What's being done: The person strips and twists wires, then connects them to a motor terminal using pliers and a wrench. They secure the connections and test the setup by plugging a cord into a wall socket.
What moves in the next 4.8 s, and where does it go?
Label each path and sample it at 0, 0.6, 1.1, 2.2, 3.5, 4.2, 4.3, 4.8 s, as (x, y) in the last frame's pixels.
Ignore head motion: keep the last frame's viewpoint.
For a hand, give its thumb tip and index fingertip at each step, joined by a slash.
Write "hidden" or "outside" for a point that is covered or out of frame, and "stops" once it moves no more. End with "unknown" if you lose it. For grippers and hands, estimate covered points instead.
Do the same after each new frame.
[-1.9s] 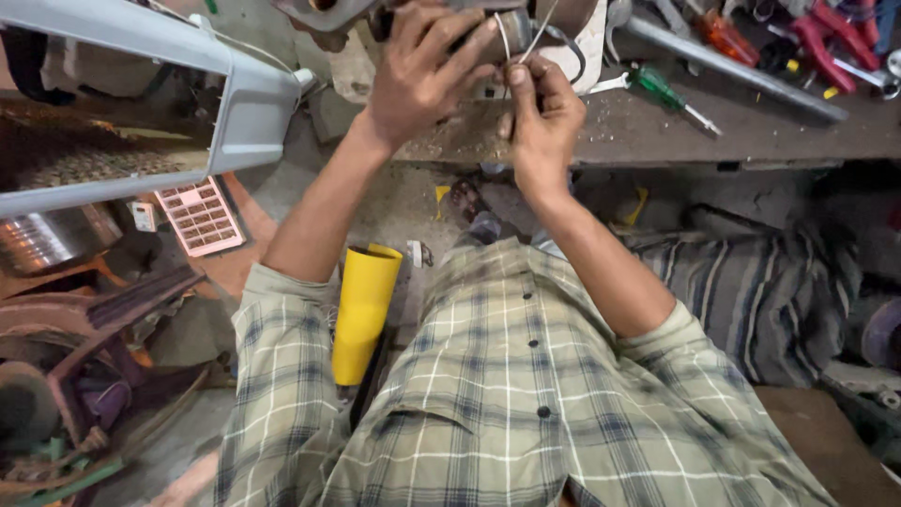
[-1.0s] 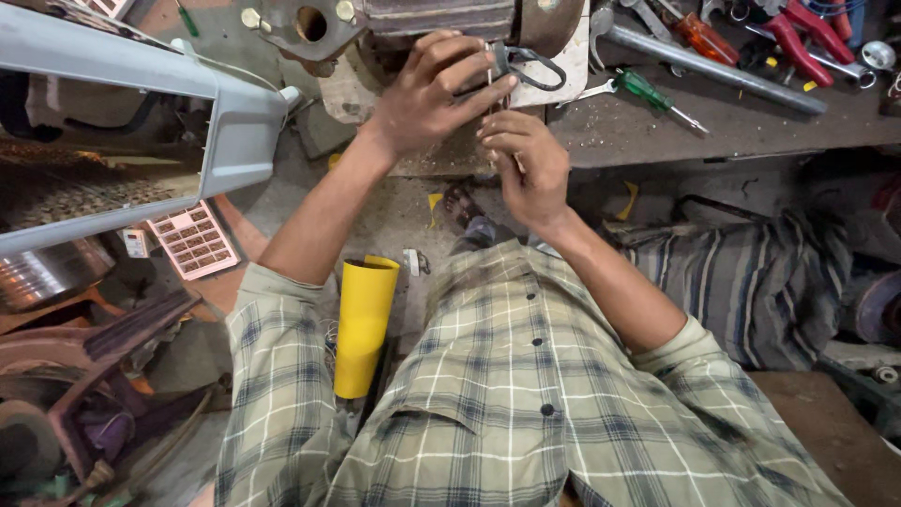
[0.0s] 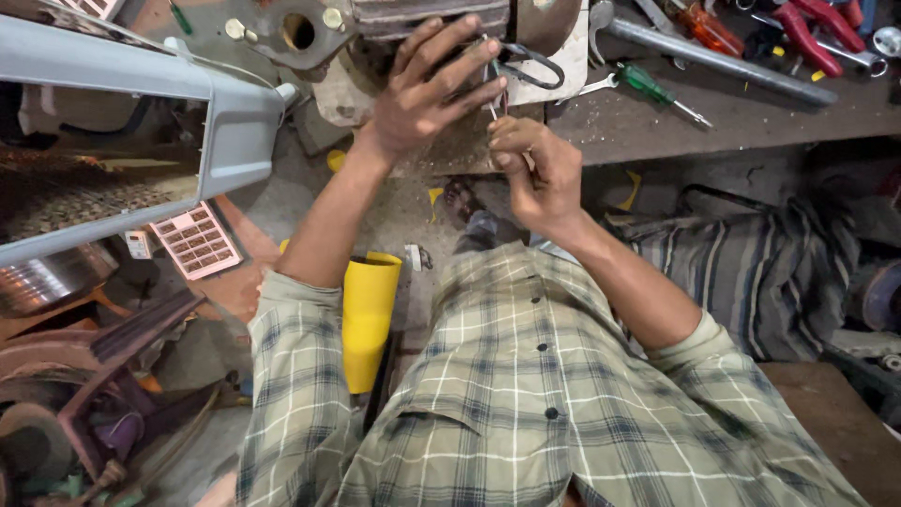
white cable tie: (491, 96) (491, 79) (499, 85) (472, 101) (447, 125) (470, 108) (470, 100) (494, 95)
left hand: (474, 95)/(505, 80) (458, 87)/(484, 58) (475, 75)/(495, 40) (469, 86)/(459, 46) (452, 86)/(440, 86) (441, 105)/(424, 98) (443, 96)/(430, 94) (466, 97)/(445, 90)
right hand: (499, 145)/(499, 144) (473, 149)/(476, 144) (507, 142)/(505, 139) (491, 119)/(482, 62) (462, 93)/(433, 41) (471, 97)/(457, 57) (481, 94)/(462, 53) (500, 90)/(491, 61)

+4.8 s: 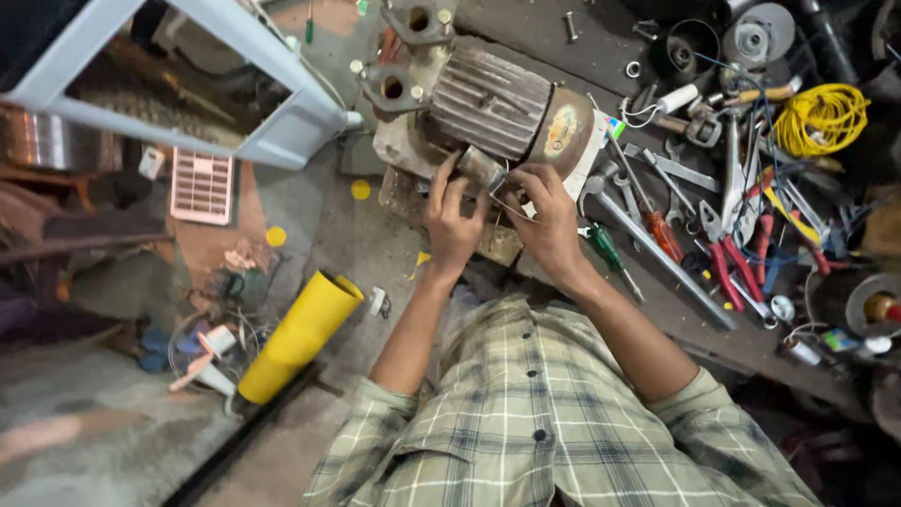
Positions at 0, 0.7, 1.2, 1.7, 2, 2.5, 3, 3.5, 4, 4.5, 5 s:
white cable tie: (501, 197) (505, 192) (522, 188) (519, 159) (500, 167) (493, 193) (497, 185) (504, 177) (486, 195) (499, 165) (496, 177)
left hand: (482, 189)/(469, 176) (492, 185)/(486, 174) (506, 191)/(487, 177) (516, 190)/(490, 145) (514, 191)/(498, 146) (491, 187)/(506, 164) (492, 183)/(508, 155) (496, 175)/(507, 149) (489, 184)/(509, 187) (487, 170)/(494, 158) (467, 172)/(489, 164)
right hand: (507, 196)/(509, 173) (510, 180)/(504, 157) (507, 195)/(506, 179) (514, 168)/(518, 155) (507, 186)/(505, 175) (490, 211)/(491, 199) (494, 201)/(497, 194) (512, 190)/(509, 189) (475, 229)/(472, 223) (497, 187)/(495, 184) (463, 207)/(464, 208)

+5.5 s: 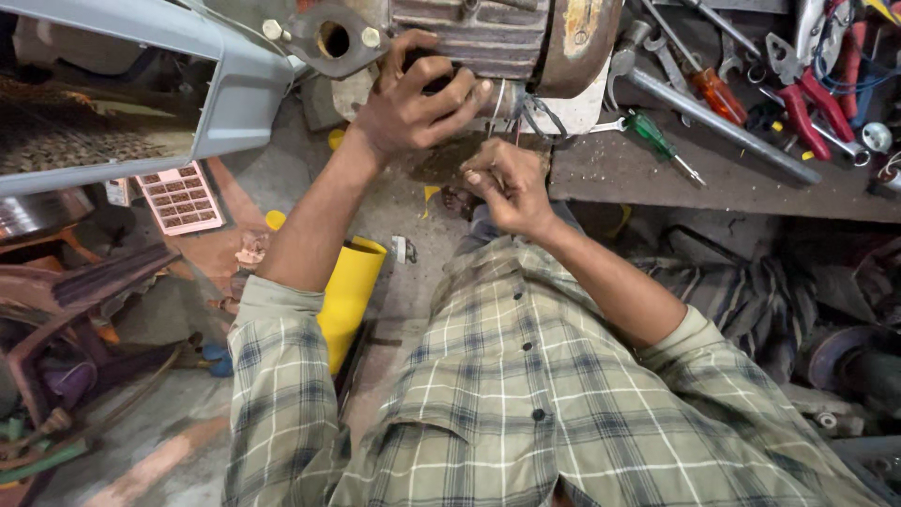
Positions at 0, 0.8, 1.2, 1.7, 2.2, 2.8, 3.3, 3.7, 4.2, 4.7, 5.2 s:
red-handled pliers: (804, 94) (804, 94) (804, 94) (804, 94) (776, 89) (770, 84) (764, 123) (681, 146) (609, 173) (570, 159) (538, 114)
white cable tie: (498, 104) (500, 103) (500, 101) (508, 124) (472, 101) (462, 98) (459, 96) (472, 96) (489, 99) (495, 105) (498, 102)
left hand: (460, 108)/(483, 92) (462, 101)/(489, 77) (460, 107)/(487, 80) (455, 118)/(435, 98) (432, 125)/(438, 123) (425, 117)/(427, 114) (417, 114)/(412, 119) (431, 115)/(427, 111) (454, 113)/(453, 111) (473, 114)/(474, 111) (484, 115)/(485, 112)
right hand: (469, 174)/(473, 170) (462, 175)/(465, 172) (464, 178)/(466, 173) (637, 146)/(643, 121) (743, 113)/(772, 81) (747, 111)/(769, 96) (766, 137)/(741, 123) (686, 179)/(678, 150) (610, 201)/(614, 187) (599, 188)/(612, 164) (569, 149)/(582, 124)

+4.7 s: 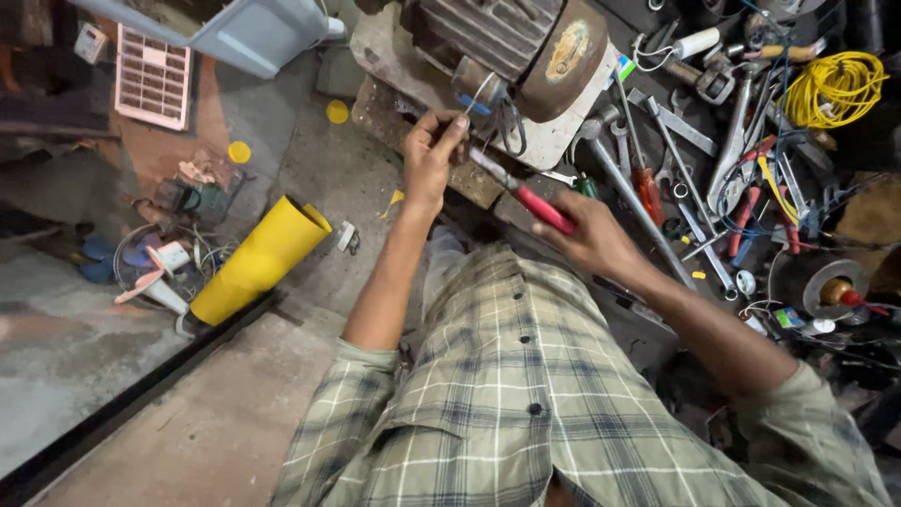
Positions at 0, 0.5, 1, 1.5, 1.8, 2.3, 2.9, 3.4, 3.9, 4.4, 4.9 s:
red-handled pliers: (524, 194) (512, 138) (504, 132) (551, 191) (677, 193) (708, 181) stops
thin red lead wire: (487, 144) (487, 144) (487, 144) (487, 144) (487, 144) (487, 144) (487, 144) (502, 148) (492, 151) (456, 163) (458, 155)
left hand: (462, 121)/(464, 120) (471, 126)/(473, 125) (469, 128)/(470, 131) (442, 173)/(441, 172) (506, 219)/(506, 213) (622, 191)/(633, 174) (412, 164)/(415, 167) (434, 167)/(445, 172) (429, 169)/(427, 162) (411, 167)/(421, 168) (442, 175)/(448, 179)
right hand: (537, 233)/(555, 219) (525, 181)/(544, 170) (514, 169)/(544, 161) (558, 226)/(583, 213) (661, 222)/(685, 230) (633, 207)/(646, 191) (459, 179)/(448, 179) (502, 165)/(506, 167) (502, 168)/(501, 184) (529, 190)/(520, 193) (462, 187)/(454, 181)

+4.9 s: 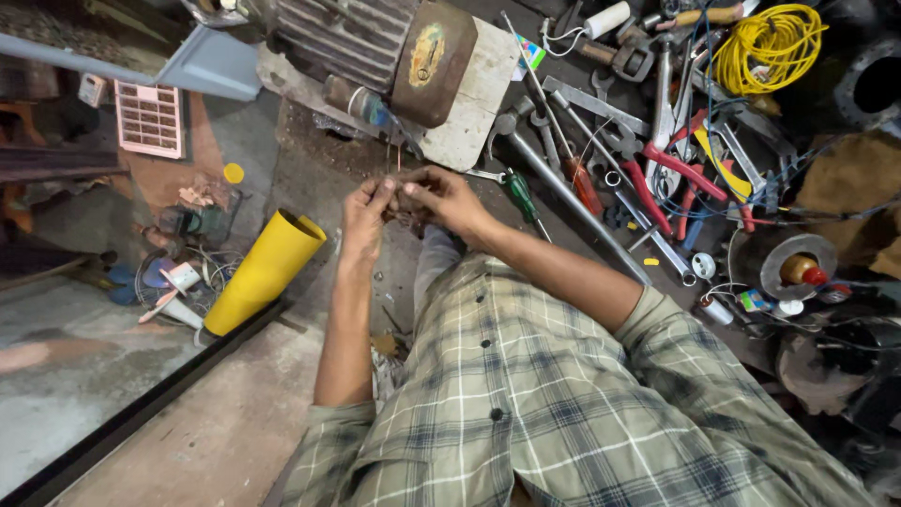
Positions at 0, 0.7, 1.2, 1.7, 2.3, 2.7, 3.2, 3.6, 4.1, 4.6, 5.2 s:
brown cloth rag: (852, 189) (852, 189) (852, 189) (852, 189) (852, 189) (852, 189) (847, 199) (726, 184) (506, 159) (504, 181) (551, 170)
thin red lead wire: (398, 161) (401, 158) (427, 157) (441, 154) (402, 167) stops
left hand: (390, 180)/(400, 184) (401, 180)/(394, 187) (387, 181)/(378, 185) (385, 183)/(380, 180) (382, 189)/(378, 186) (373, 209)/(368, 210) (408, 190)/(409, 179) (454, 181)/(458, 172) (508, 216)/(517, 187) (562, 189)/(562, 164) (601, 265)/(598, 210)
right hand: (408, 191)/(404, 185) (414, 185)/(409, 171) (440, 177)/(439, 169) (465, 160)/(468, 159) (483, 182)/(484, 196) (590, 178)/(585, 188) outside unknown

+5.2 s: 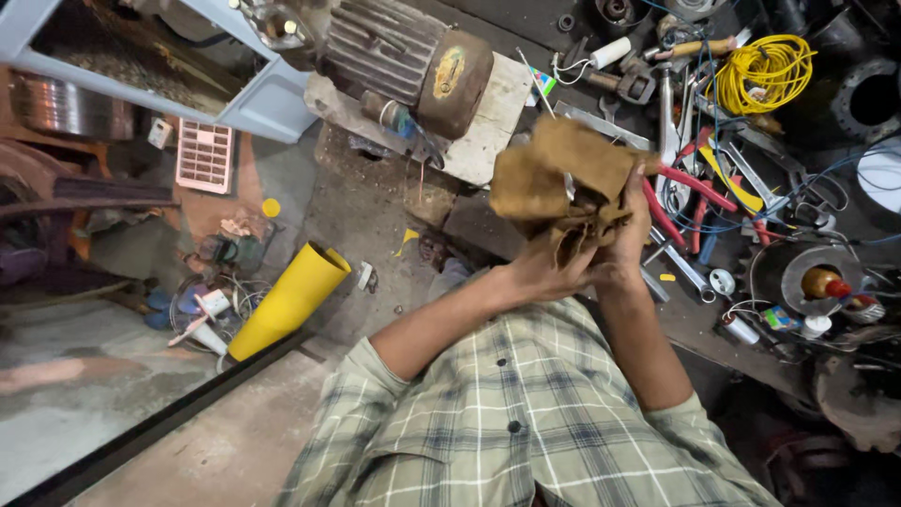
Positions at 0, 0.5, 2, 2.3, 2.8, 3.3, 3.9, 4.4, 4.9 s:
brown cloth rag: (563, 183) (574, 189) outside stops
long blue wire: (824, 183) (824, 183) (824, 183) (824, 183) (824, 183) (873, 173) (667, 98) (566, 95) (312, 216)
left hand: (616, 279)/(612, 226) (599, 282)/(605, 232) (389, 204)/(388, 194) (357, 194)/(357, 192) (366, 201)/(367, 190) (430, 199)/(435, 193) (513, 44)/(556, 47) unknown
right hand: (643, 174)/(606, 160) (632, 163)/(605, 163) (518, 254)/(523, 246) (540, 236)/(545, 228) (743, 155)/(744, 141) (837, 202)/(835, 196) (667, 166)/(689, 110) (761, 170)/(766, 150) (818, 49)/(836, 16)

